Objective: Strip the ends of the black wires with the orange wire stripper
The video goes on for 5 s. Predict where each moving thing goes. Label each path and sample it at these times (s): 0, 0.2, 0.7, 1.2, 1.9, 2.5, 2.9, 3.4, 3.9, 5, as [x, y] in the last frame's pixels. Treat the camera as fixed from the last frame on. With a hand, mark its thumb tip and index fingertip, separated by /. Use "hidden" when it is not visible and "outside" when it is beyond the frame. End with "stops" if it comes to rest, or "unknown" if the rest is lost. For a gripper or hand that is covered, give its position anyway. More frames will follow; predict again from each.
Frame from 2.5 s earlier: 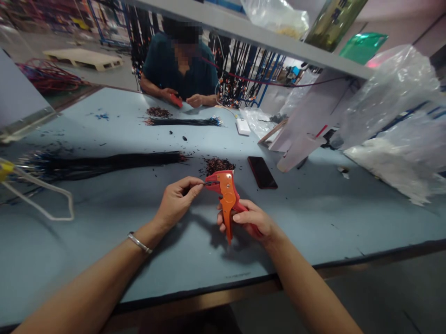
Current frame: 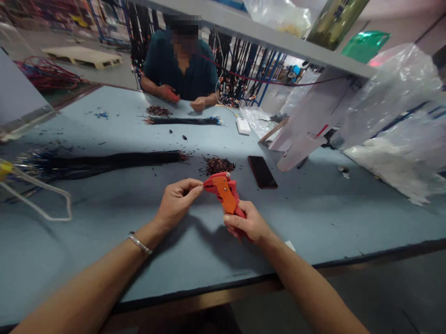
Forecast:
orange and red wire stripper: [227, 197] [236, 189] [229, 194] [219, 207] [217, 204] [214, 196] [223, 188] [229, 194] stops
left hand: [204, 187]/[205, 189] [201, 184]/[201, 187] [201, 184]/[200, 188] [210, 192]/[208, 194] [220, 204]/[217, 201] [218, 201]/[215, 199] [207, 186]/[207, 189] [201, 181]/[201, 182] [202, 185]/[202, 189] [204, 187]/[206, 191]
right hand: [222, 217]/[231, 221] [231, 208]/[234, 212] [229, 218]/[222, 209] [224, 216]/[221, 198] [227, 212]/[220, 195] [226, 209]/[221, 202] [221, 207]/[219, 198] [232, 213]/[219, 207] [232, 215]/[219, 210] [228, 221]/[226, 220]

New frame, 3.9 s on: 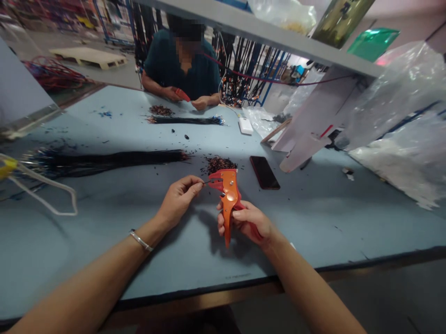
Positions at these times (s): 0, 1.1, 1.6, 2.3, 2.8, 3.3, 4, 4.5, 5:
orange and red wire stripper: [230, 195] [231, 196] [230, 197] [232, 194] [240, 187] [228, 194] [216, 197] stops
left hand: [203, 184]/[203, 188] [205, 186]/[207, 190] [206, 186]/[207, 190] [208, 186]/[208, 190] [201, 181]/[200, 186] [209, 187]/[209, 191] [218, 200]/[218, 197] [220, 198]/[218, 196] [218, 197]/[207, 206]
right hand: [233, 215]/[220, 209] [229, 221]/[227, 220] [226, 219]/[231, 224] [228, 211]/[233, 217] [240, 201]/[232, 197] [223, 217]/[221, 205] [221, 209]/[220, 193] [221, 210]/[219, 193] [225, 211]/[222, 205]

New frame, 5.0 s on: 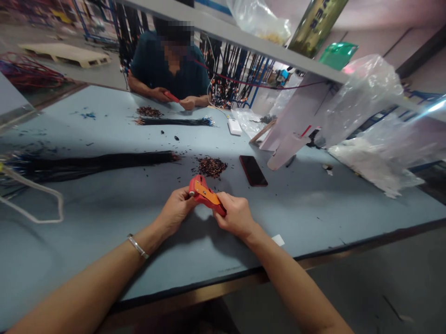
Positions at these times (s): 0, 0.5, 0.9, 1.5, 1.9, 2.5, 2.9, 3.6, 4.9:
orange and red wire stripper: [207, 195] [229, 181] [221, 190] [217, 193] [218, 194] [218, 194] [220, 193] [220, 196] [203, 204]
left hand: [208, 195]/[199, 205] [198, 185]/[199, 184] [194, 183]/[195, 184] [196, 185]/[197, 188] [197, 185]/[197, 188] [197, 185]/[197, 188] [197, 184]/[197, 188] [198, 184]/[196, 189] [201, 194]/[198, 193]
right hand: [217, 209]/[213, 204] [225, 196]/[219, 190] [223, 205]/[213, 204] [219, 212]/[211, 209] [219, 213]/[211, 209] [220, 213]/[211, 210] [217, 214]/[216, 214] [214, 214]/[220, 219] [210, 213]/[207, 197]

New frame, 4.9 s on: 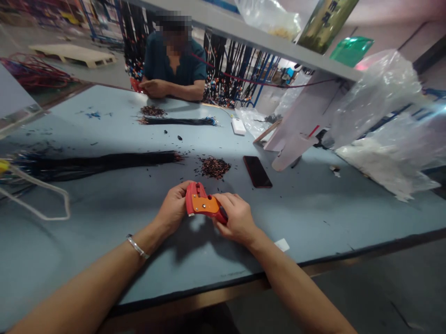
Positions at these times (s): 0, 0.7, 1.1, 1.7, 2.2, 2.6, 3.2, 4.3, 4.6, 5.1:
orange and red wire stripper: [206, 206] [207, 196] [210, 191] [229, 189] [241, 183] [238, 184] [247, 180] [238, 182] [237, 181] [235, 178]
thin black wire: hidden hidden hidden [190, 181] [186, 181] [189, 180] [179, 179] [179, 176] stops
left hand: [204, 196]/[201, 194] [209, 198]/[203, 199] [202, 188]/[199, 195] [191, 183]/[193, 186] [189, 181]/[191, 183] [190, 183]/[192, 185] [184, 178]/[187, 181] [185, 176]/[187, 181] [184, 175]/[186, 178] [185, 175]/[185, 178]
right hand: [213, 216]/[210, 199] [216, 209]/[212, 197] [213, 204]/[213, 200] [230, 206]/[218, 198] [237, 199]/[227, 190] [235, 201]/[225, 191] [243, 197]/[233, 187] [234, 200]/[223, 190] [234, 199]/[223, 189] [234, 194]/[223, 186]

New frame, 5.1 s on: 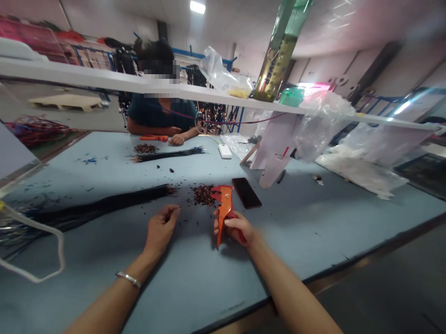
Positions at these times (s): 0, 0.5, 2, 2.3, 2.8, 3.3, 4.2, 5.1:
orange and red wire stripper: [225, 206] [228, 208] [227, 207] [227, 206] [229, 204] [229, 203] [227, 202] [212, 213]
thin black wire: [177, 210] [178, 208] [181, 207] [179, 206] [181, 208] [174, 202] [177, 200] [187, 203]
left hand: [179, 209]/[180, 211] [179, 208]/[179, 216] [178, 209]/[181, 215] [179, 208]/[181, 213] [181, 209]/[184, 213] [174, 201]/[178, 205] [176, 202]/[178, 205] [185, 206]/[188, 207]
right hand: [225, 222]/[216, 215] [227, 225]/[218, 216] [225, 222]/[217, 215] [225, 222]/[216, 214] [227, 218]/[219, 210] [226, 217]/[220, 208] [224, 216]/[219, 208] [214, 228]/[202, 223]

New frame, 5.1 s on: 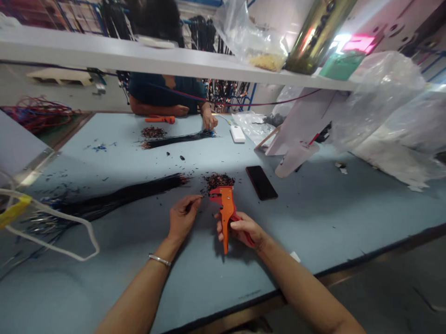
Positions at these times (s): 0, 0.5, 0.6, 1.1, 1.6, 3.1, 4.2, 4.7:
left hand: [199, 200]/[202, 199] [201, 205]/[204, 204] [201, 205]/[205, 204] [200, 204]/[201, 204] [203, 204]/[203, 204] [201, 203]/[199, 205] [204, 206]/[203, 207] [203, 206]/[203, 209]
right hand: [231, 226]/[217, 218] [229, 229]/[216, 222] [229, 229]/[216, 223] [229, 232]/[219, 222] [229, 227]/[224, 213] [235, 219]/[222, 219] [231, 223]/[222, 227] [231, 223]/[223, 225]

